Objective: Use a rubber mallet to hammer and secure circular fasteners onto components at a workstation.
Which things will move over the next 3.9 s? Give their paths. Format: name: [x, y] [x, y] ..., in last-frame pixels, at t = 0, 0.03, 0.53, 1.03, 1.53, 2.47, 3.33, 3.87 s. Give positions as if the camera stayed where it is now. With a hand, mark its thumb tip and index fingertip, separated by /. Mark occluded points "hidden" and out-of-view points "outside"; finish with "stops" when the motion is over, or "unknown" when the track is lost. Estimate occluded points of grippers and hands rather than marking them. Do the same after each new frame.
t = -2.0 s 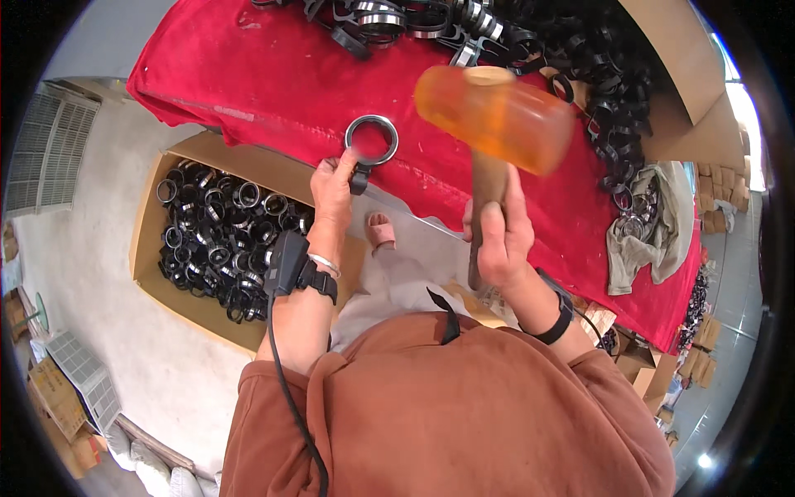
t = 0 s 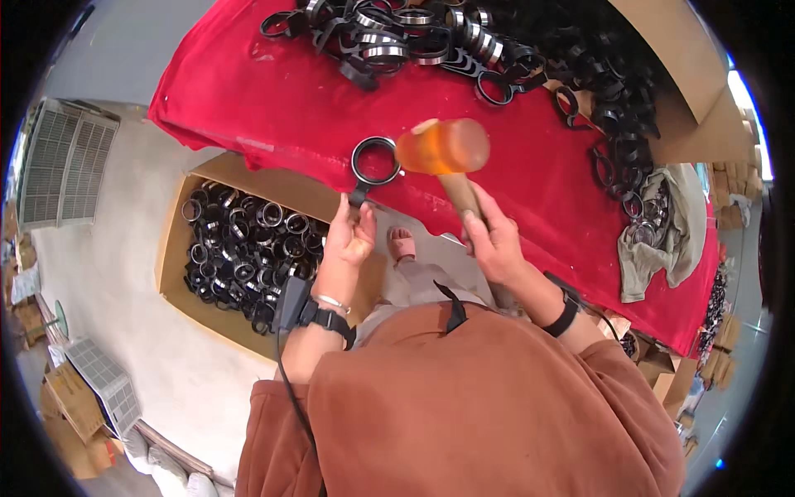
orange rubber mallet with wooden handle: [451, 168] [441, 170] [433, 166] [449, 162] [346, 120] [380, 125] [411, 150] [415, 168]
black clamp with metal ring: [374, 164] [374, 166] [376, 160] [380, 162] [377, 172] [375, 170] [346, 170] [351, 164]
left hand: [336, 197]/[355, 202] [337, 195]/[355, 201] [370, 178]/[368, 203] [368, 176]/[368, 198] [365, 183]/[370, 196] [357, 175]/[367, 186] [334, 177]/[343, 186] [338, 166]/[351, 176]
right hand: [471, 217]/[472, 186] [459, 218]/[461, 184] [452, 223]/[457, 185] [466, 221]/[471, 176] [393, 169]/[385, 124] [417, 157]/[413, 131] [431, 195]/[438, 164] [440, 218]/[448, 184]

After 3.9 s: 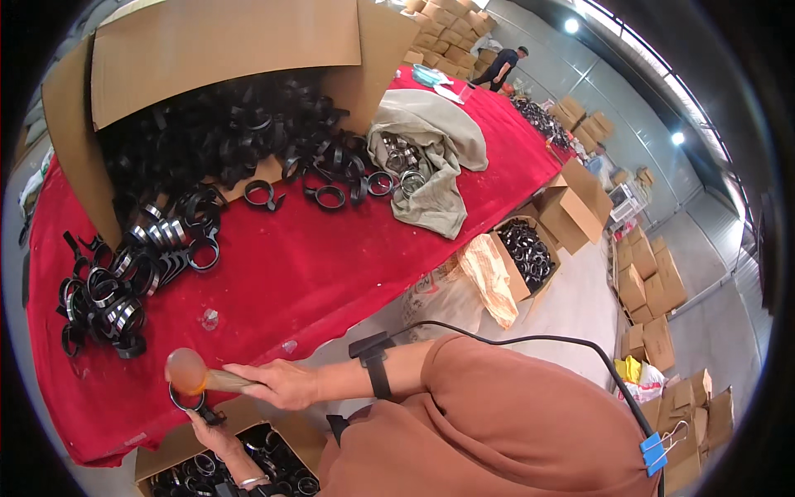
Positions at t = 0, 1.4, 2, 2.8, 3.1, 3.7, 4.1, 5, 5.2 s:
orange rubber mallet with wooden handle: [204, 376] [234, 359] [162, 388] [224, 375] [219, 356] [272, 319] [283, 306] [246, 320] [221, 323]
black clamp with metal ring: [189, 399] [193, 378] [197, 385] [189, 378] [191, 379] hidden hidden hidden hidden
black clamp with metal ring: hidden hidden hidden hidden hidden hidden [173, 232] [173, 354] [190, 396]
left hand: [184, 408]/[197, 405] [201, 397]/[213, 404] [204, 395]/[217, 403] [202, 393]/[217, 409] [200, 396]/[215, 409] [205, 456]/[196, 456] [209, 250]/[195, 236] [191, 403]/[198, 398] [217, 435]/[223, 428]
right hand: [248, 387]/[232, 360] [258, 378]/[259, 365] [180, 394]/[190, 377] [247, 390]/[244, 375] [238, 382]/[242, 369] [287, 335]/[299, 337] [296, 321]/[309, 330] [261, 331]/[274, 341] [238, 337]/[253, 346]

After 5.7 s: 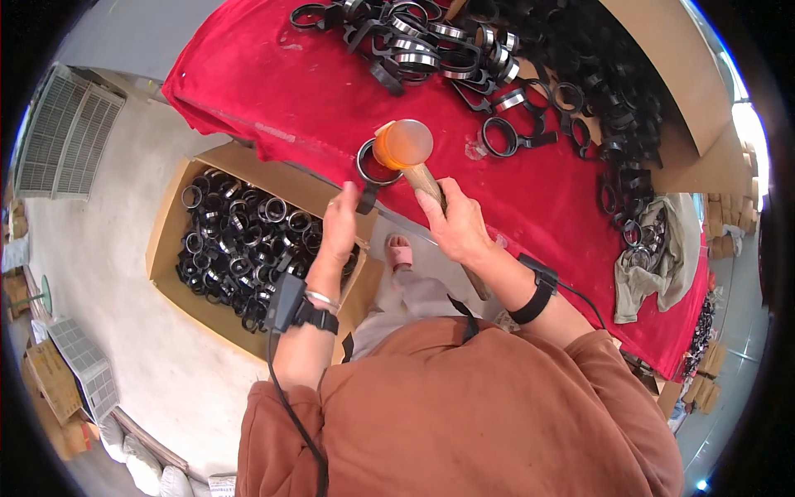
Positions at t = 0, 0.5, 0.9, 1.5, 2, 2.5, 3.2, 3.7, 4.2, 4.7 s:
orange rubber mallet with wooden handle: [412, 164] [437, 199] [407, 102] [429, 127] [422, 131] [460, 183] [381, 138] [406, 130] [552, 214] [568, 210]
black clamp with metal ring: [499, 137] [499, 137] [499, 137] [499, 137] [499, 137] [499, 137] [499, 137] [499, 137] [499, 137] [477, 139]
left hand: [341, 184]/[362, 195] [369, 169]/[374, 189] [371, 169]/[380, 187] [366, 166]/[376, 181] [366, 170]/[376, 182] [365, 172]/[369, 184] [370, 165]/[372, 178] [363, 171]/[366, 183] [397, 158]/[389, 145] [465, 123]/[466, 119]
right hand: [421, 195]/[434, 193] [446, 232]/[452, 205] [418, 159]/[422, 124] [448, 148]/[440, 137] [443, 160]/[441, 139] [470, 228]/[475, 196] [400, 165]/[399, 137] [423, 160]/[423, 138] [551, 241]/[551, 222] [567, 236]/[566, 217]

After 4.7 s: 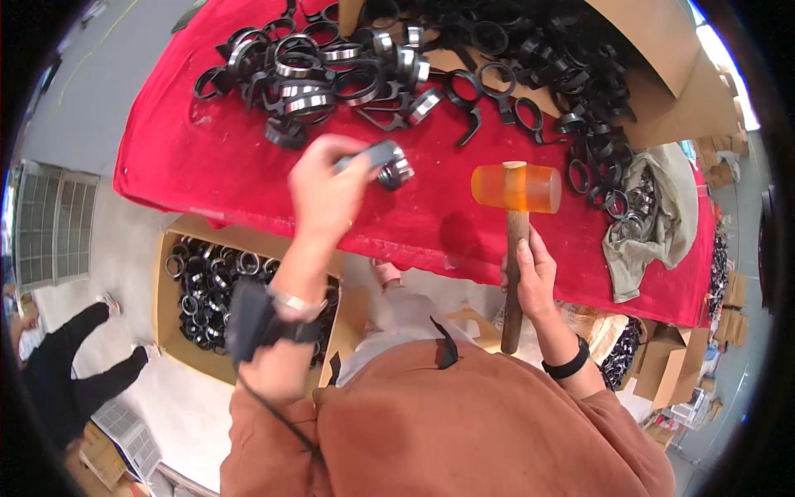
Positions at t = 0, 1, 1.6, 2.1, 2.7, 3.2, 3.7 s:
orange rubber mallet with wooden handle: [517, 210] [409, 226] [297, 206] [355, 192] [361, 182] [368, 190] [416, 196]
black clamp with metal ring: [389, 165] [329, 205] [342, 217] [345, 209] [338, 203] [346, 207] [306, 194]
left hand: [363, 158]/[363, 152] [304, 227]/[311, 247] [316, 228]/[321, 241] [325, 225]/[326, 236] [322, 221]/[324, 232] [327, 225]/[330, 235] [290, 206]/[280, 221]
right hand: [519, 243]/[518, 217] [411, 283]/[409, 239] [339, 235]/[328, 197] [388, 232]/[381, 196] [399, 222]/[390, 190] [401, 227]/[390, 194] [433, 242]/[434, 234]

